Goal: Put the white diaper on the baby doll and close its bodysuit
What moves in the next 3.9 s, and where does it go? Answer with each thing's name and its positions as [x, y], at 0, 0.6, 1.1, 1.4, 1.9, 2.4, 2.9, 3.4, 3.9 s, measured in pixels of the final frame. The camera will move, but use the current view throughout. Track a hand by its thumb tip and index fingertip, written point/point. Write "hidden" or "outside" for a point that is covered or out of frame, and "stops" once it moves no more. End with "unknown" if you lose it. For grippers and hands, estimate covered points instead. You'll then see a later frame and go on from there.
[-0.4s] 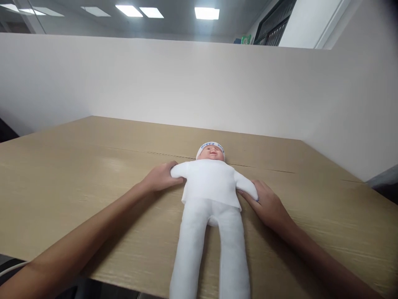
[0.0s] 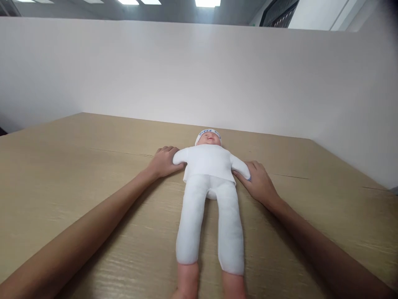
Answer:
left hand: [185, 165]/[180, 157] [178, 166]/[174, 156] [171, 195]/[175, 172] unknown
right hand: [236, 172]/[239, 168] [239, 174]/[240, 168] [260, 217]/[265, 190] unknown

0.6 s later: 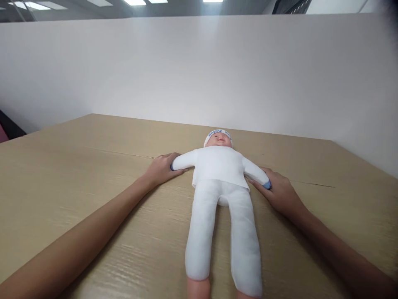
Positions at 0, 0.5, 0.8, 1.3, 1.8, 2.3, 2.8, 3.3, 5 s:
left hand: [187, 170]/[182, 158] [181, 206]/[186, 181] unknown
right hand: [253, 180]/[253, 172] [284, 236]/[291, 204] unknown

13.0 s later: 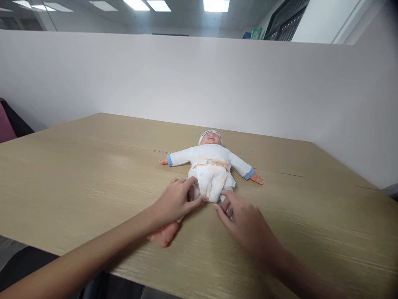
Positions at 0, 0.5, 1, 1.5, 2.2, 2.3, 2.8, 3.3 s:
left hand: [206, 198]/[195, 197] [204, 193]/[201, 195] [203, 191]/[191, 182] [205, 191]/[199, 194] [201, 193]/[197, 189] [202, 194]/[199, 191] [201, 187]/[200, 187] [195, 187]/[195, 186]
right hand: [219, 206]/[220, 206] [213, 204]/[213, 198] [219, 197]/[228, 192] [215, 197]/[219, 202] [218, 198]/[221, 202] [218, 197]/[221, 202] [219, 196]/[222, 200] [226, 202]/[225, 198]

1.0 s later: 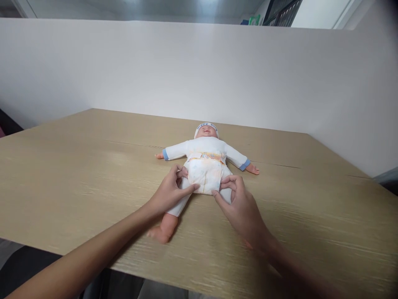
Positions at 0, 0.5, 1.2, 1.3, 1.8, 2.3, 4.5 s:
baby doll in white bodysuit: [206, 163] [206, 163] [206, 163] [206, 163] [206, 163] [206, 163] outside
white diaper with orange print: [205, 174] [205, 175] [205, 175] [205, 176] [204, 175] [205, 174] outside
left hand: [198, 185]/[187, 176] [201, 185]/[195, 188] [197, 187]/[193, 183] [197, 188]/[195, 185] [196, 181]/[196, 182] [190, 182]/[191, 180] unknown
right hand: [215, 191]/[224, 186] [211, 190]/[215, 196] [213, 191]/[217, 196] [214, 191]/[216, 195] [215, 189]/[218, 193] [222, 195]/[221, 191] outside

